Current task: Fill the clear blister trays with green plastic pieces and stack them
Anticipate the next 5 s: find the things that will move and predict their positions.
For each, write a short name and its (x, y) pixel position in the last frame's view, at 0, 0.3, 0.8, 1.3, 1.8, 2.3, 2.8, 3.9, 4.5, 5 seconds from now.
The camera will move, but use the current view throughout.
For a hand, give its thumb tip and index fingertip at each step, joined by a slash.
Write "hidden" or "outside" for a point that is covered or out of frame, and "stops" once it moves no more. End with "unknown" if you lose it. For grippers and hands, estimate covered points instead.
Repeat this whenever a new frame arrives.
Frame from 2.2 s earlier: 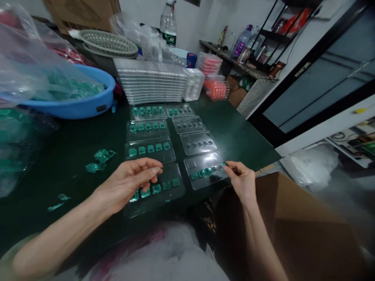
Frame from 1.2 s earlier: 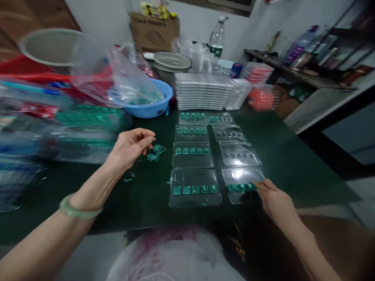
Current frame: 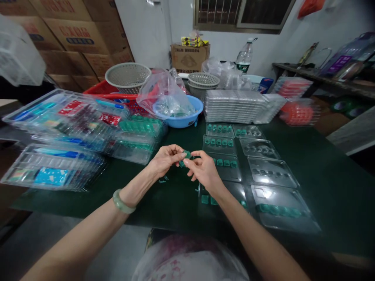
green plastic piece: (187, 155) (183, 160) (181, 162) (180, 164) (179, 165) (164, 165) (176, 167) (217, 156) (200, 170) (211, 178)
green plastic piece: (185, 155) (180, 160) (179, 162) (177, 164) (175, 166) (163, 168) hidden (167, 170) hidden hidden
green plastic piece: hidden hidden hidden hidden hidden (181, 164) hidden (181, 175) stops
left hand: (186, 154)/(184, 153) (182, 157)/(180, 158) (180, 160)/(182, 158) (173, 160)/(174, 160) (181, 167)/(182, 164) (163, 162)/(167, 162) (175, 166)/(174, 163) (170, 169)/(174, 163) (199, 172)/(198, 174) (210, 177)/(207, 174)
right hand: (189, 159)/(192, 155) (185, 162)/(188, 164) (185, 164)/(186, 163) (189, 163)/(187, 161) (183, 167)/(181, 166) (189, 160)/(188, 162) (178, 171)/(175, 162) (219, 156)/(217, 154) (204, 176)/(199, 167) (218, 180)/(215, 177)

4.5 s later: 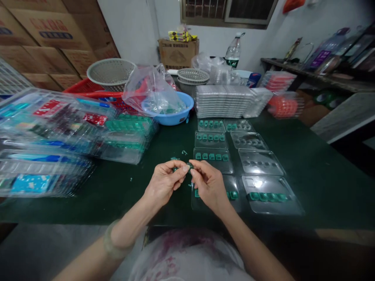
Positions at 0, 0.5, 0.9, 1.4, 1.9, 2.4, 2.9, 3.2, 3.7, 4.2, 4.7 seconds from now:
green plastic piece: (190, 165) (203, 172) (215, 174) (237, 182) (296, 194) (293, 195) stops
green plastic piece: hidden hidden hidden hidden (220, 173) (225, 174) (223, 173) (216, 178) (221, 179) (228, 172) (251, 159)
left hand: (189, 167)/(188, 169) (200, 171)/(198, 169) (213, 170)/(208, 174) (231, 175)/(230, 172) (223, 175)/(225, 168) (229, 176)/(232, 172) (222, 173)/(224, 171) (217, 178)/(218, 177) (223, 178)/(220, 180) (231, 169)/(225, 173) (219, 157)/(219, 156)
right hand: (195, 171)/(189, 163) (208, 173)/(205, 171) (221, 176)/(218, 172) (246, 189)/(241, 183) (303, 197)/(296, 192) (298, 197)/(287, 193) (257, 188)/(251, 176) (220, 183)/(216, 179) (225, 176)/(225, 180) (232, 179)/(229, 169) (253, 157)/(252, 155)

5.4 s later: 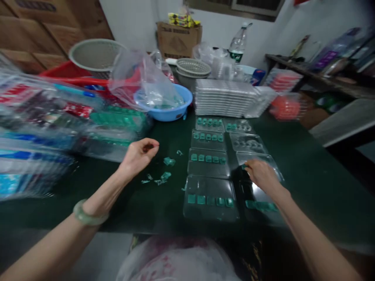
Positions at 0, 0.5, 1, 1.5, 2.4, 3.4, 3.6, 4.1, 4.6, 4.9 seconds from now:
green plastic piece: (168, 161) (162, 161) (188, 169) (251, 164) stops
green plastic piece: (172, 162) (172, 162) (172, 162) (172, 162) (172, 162) (204, 181) (205, 186) (205, 184) (207, 185) (212, 182)
left hand: (159, 151)/(159, 147) (164, 159)/(163, 160) (193, 169)/(190, 172) (172, 161)/(170, 159) (165, 168)/(166, 162) (207, 187)/(208, 180) (209, 195)/(205, 188) (210, 193)/(205, 185) (212, 191)/(205, 189) (212, 189)/(211, 182)
right hand: (246, 167)/(243, 167) (213, 170)/(209, 161) (193, 173)/(191, 166) (256, 163)/(253, 160) (249, 169)/(249, 158) (211, 185)/(209, 183) (210, 186)/(210, 187) (210, 184)/(209, 186) (211, 184)/(210, 186) (216, 183)/(215, 184)

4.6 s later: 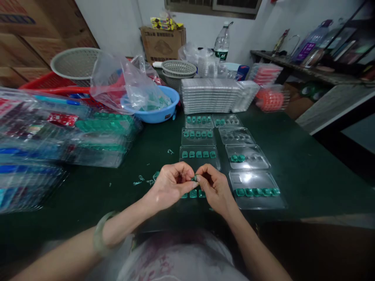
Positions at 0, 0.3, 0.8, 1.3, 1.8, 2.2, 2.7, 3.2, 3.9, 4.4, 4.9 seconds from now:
green plastic piece: (195, 178) (198, 175) (199, 175) (200, 172) (204, 179) (257, 156) (248, 156) (247, 159) stops
green plastic piece: (156, 176) (156, 176) (156, 176) (156, 176) (156, 176) (156, 176) (156, 176) (157, 176) (166, 176) (169, 176) (165, 172)
left hand: (199, 183)/(193, 181) (198, 180)/(198, 175) (201, 177)/(195, 179) (199, 171)/(194, 173) (204, 173)/(199, 178) (201, 163)/(203, 161) (162, 155)/(163, 153) (156, 180)/(158, 170) (173, 179)/(172, 177) (168, 176)/(168, 175) (166, 175)/(163, 176)
right hand: (199, 177)/(198, 179) (203, 175)/(202, 176) (204, 175)/(203, 176) (208, 177)/(206, 170) (205, 184)/(203, 177) (257, 158)/(258, 156) (251, 157)/(245, 155) (253, 158)/(252, 149) (170, 175)/(170, 181) (173, 171)/(172, 175) (171, 169)/(169, 173)

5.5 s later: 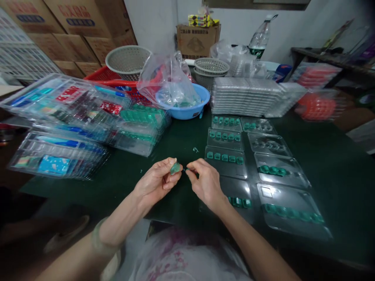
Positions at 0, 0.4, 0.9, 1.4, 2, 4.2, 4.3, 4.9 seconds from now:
green plastic piece: (175, 168) (193, 170) (213, 169) (231, 171) (235, 177) (292, 172) stops
left hand: (177, 163)/(175, 166) (193, 162)/(190, 168) (207, 166)/(207, 164) (224, 170)/(220, 166) (228, 175)/(225, 169) (180, 176)/(184, 158) (175, 181)/(180, 160) (197, 152)/(198, 152)
right hand: (193, 170)/(187, 170) (192, 175)/(189, 167) (211, 175)/(208, 169) (231, 172)/(226, 173) (234, 180)/(238, 187) (297, 173)/(292, 165) (296, 174)/(294, 164) (289, 182)/(285, 171)

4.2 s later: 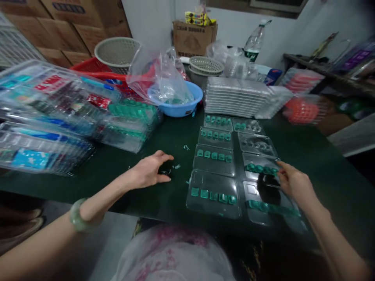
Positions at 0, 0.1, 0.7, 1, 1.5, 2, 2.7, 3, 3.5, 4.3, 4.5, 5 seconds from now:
green plastic film scraps: (173, 169) (173, 169) (173, 169) (189, 181) hidden hidden hidden (226, 236) hidden hidden hidden hidden
left hand: (169, 174)/(174, 156) (164, 179)/(170, 158) (188, 151)/(188, 150) (189, 184)/(191, 183) (181, 175)/(183, 175) (178, 169)/(181, 173) unknown
right hand: (281, 173)/(277, 165) (280, 174)/(279, 164) (271, 180)/(269, 170) (269, 187)/(266, 177) (271, 196)/(269, 185) (272, 199)/(269, 190) (264, 206)/(261, 194) (222, 204)/(222, 185) (213, 186)/(206, 172) (193, 153)/(189, 160) (198, 151)/(200, 157) (218, 155)/(211, 156)

